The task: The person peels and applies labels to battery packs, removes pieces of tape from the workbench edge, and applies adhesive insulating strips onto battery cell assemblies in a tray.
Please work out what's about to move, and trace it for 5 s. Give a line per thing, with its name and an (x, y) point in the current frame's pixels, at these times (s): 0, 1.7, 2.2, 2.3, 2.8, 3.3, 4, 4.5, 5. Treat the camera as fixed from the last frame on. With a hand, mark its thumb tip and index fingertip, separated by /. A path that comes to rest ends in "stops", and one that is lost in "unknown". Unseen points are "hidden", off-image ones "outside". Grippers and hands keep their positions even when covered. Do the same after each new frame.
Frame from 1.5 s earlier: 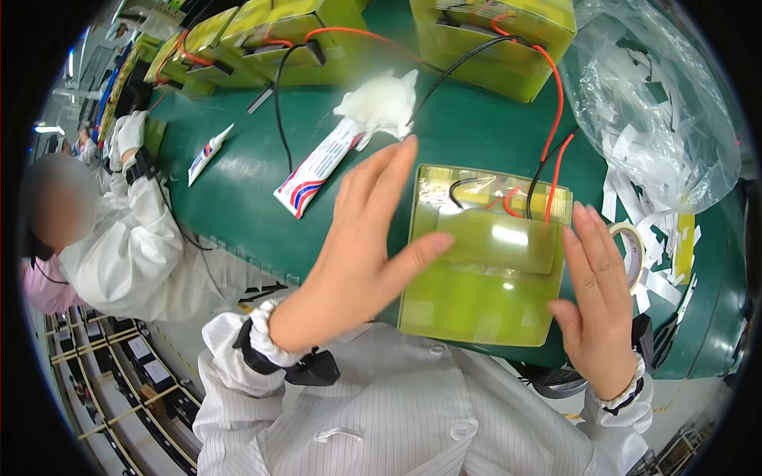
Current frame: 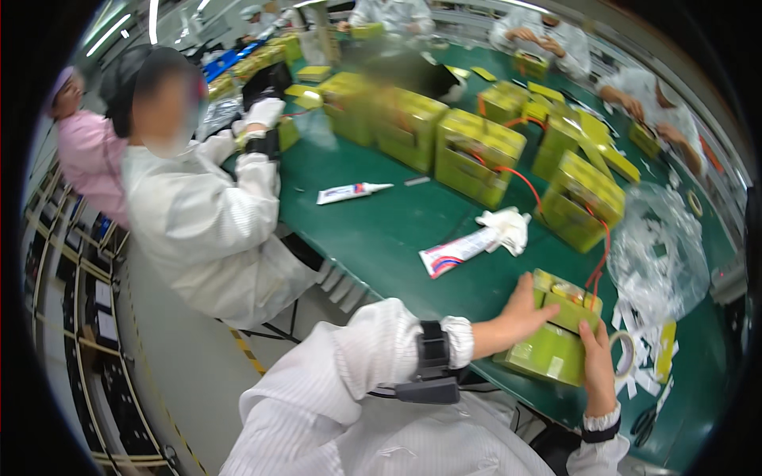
yellow-green battery pack with red and black wires: (552, 330) (566, 320) (558, 327) (557, 328) (570, 317) (569, 316) (564, 315) stops
left hand: (556, 307)/(530, 275) (523, 262)/(513, 261) (550, 319)/(529, 285) (550, 322)/(529, 284) (534, 345)/(541, 278) (530, 351)/(537, 264) (524, 307)/(513, 238) (459, 223)/(448, 187) (426, 75)/(416, 70)
right hand: (586, 322)/(584, 311) (598, 348)/(602, 331) (578, 331)/(579, 312) (572, 334)/(576, 314) (576, 370)/(607, 339) (578, 358)/(637, 296) (546, 397)/(622, 344) (619, 313)/(580, 304) (619, 345)/(611, 308)

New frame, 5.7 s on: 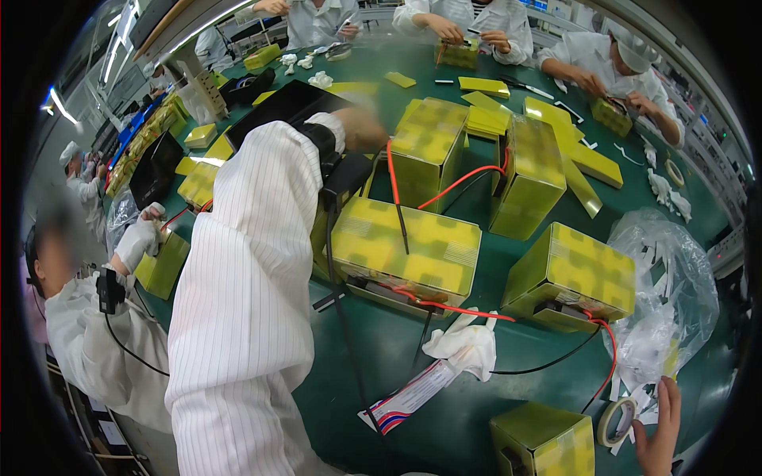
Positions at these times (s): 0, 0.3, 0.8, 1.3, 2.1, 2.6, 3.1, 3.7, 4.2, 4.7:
curled white strip of barcode labels: hidden (389, 111) outside outside outside outside outside outside outside outside
left hand: (384, 154)/(394, 145) (382, 98)/(381, 93) outside outside outside outside outside outside outside outside
right hand: (646, 422)/(662, 386) (649, 430)/(673, 390) outside outside outside outside outside outside outside outside

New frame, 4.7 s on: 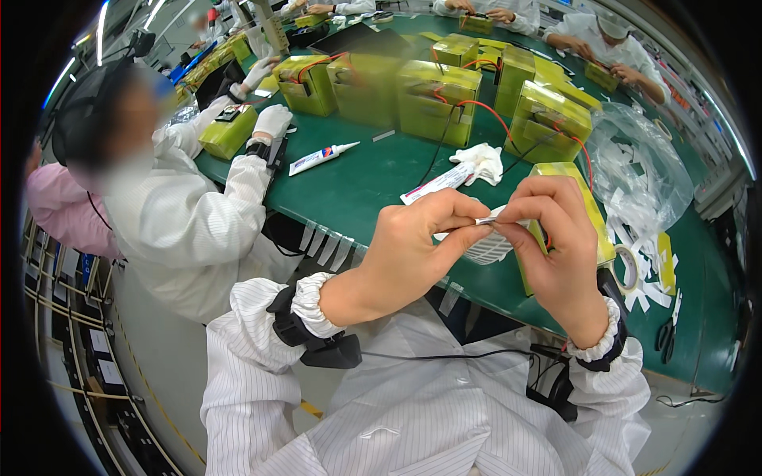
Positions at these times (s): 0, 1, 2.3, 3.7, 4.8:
curled white strip of barcode labels: (488, 238) (462, 217) (335, 119) stops
small barcode label: (488, 220) hidden (532, 266) (530, 226) (532, 218)
left hand: (480, 230)/(478, 214) (443, 199)/(435, 175) (492, 262)/(501, 239) (524, 220)/(523, 221) (531, 218)/(529, 218)
right hand: (506, 225)/(514, 212) (498, 219)/(504, 208) (537, 278)/(544, 270) (592, 244)/(617, 206) (590, 237)/(608, 205)

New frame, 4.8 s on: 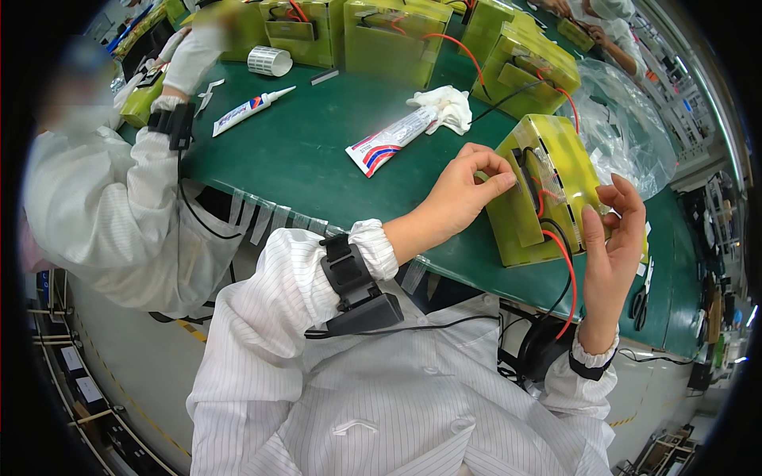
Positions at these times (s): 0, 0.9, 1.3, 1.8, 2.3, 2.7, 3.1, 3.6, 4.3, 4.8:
curled white strip of barcode labels: (269, 62) (269, 62) (269, 62) (269, 62) (269, 65) (331, 22) (520, 154) (499, 160) (550, 241) (587, 273)
left hand: (515, 181)/(510, 179) (513, 175)/(494, 151) (366, 116)/(354, 100) (263, 68)/(248, 59) (271, 70)/(264, 69) (316, 90)/(324, 48) (426, 222)/(460, 170) (440, 196)/(432, 101) (428, 218)/(447, 186) (431, 249)/(448, 230)
right hand: (590, 214)/(613, 179) (598, 216)/(616, 183) (604, 223)/(619, 192) (603, 230)/(611, 207) (602, 231)/(606, 209) (603, 220)/(604, 192) (567, 167)/(550, 103) (535, 203)/(539, 128) (522, 240)/(521, 199) (589, 283)/(599, 267)

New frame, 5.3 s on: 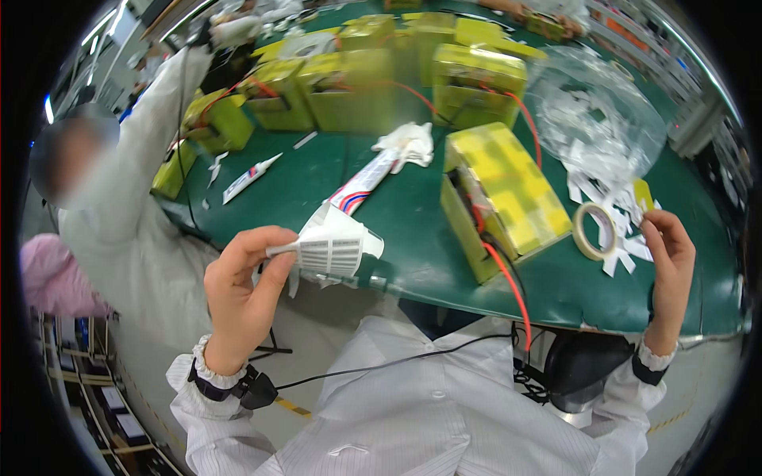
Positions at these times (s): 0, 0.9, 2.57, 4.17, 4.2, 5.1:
curled white strip of barcode labels: (333, 244) (219, 246) (220, 220) (340, 180) (345, 181) (367, 184)
left hand: (287, 262)/(286, 240) (169, 274)/(165, 264) (199, 260)/(192, 245) (332, 178)/(331, 156) (337, 179)/(336, 157) (361, 174)/(359, 158)
right hand: (649, 226)/(646, 215) (529, 193)/(519, 178) (553, 127)/(536, 96) (360, 164)/(342, 145) (365, 162)/(347, 144) (390, 159)/(376, 142)

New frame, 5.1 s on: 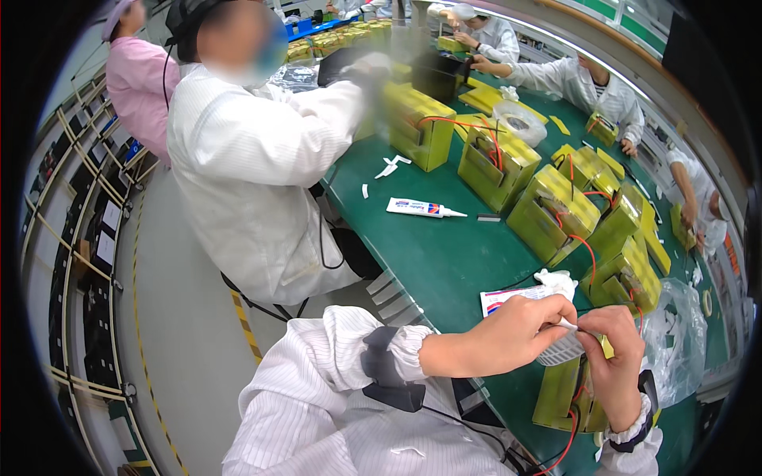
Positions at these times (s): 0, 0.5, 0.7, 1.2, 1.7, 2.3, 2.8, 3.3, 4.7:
curled white strip of barcode labels: (562, 344) (564, 344) (566, 346) (535, 278) (514, 245) (537, 92) hidden hidden hidden
left hand: (563, 334)/(567, 321) (566, 331)/(572, 318) (566, 332)/(572, 318) (530, 263)/(535, 238) (505, 210)/(510, 201) (538, 68)/(534, 55) (552, 117)/(559, 90) (501, 106)/(501, 99) (518, 98)/(526, 92)
right hand: (582, 337)/(589, 327) (586, 333)/(593, 325) (589, 339)/(597, 332) (632, 340)/(637, 339) (606, 257)/(597, 261) (667, 388)/(663, 395) (666, 396)/(661, 402) (661, 399)/(657, 405) (673, 384)/(666, 387)

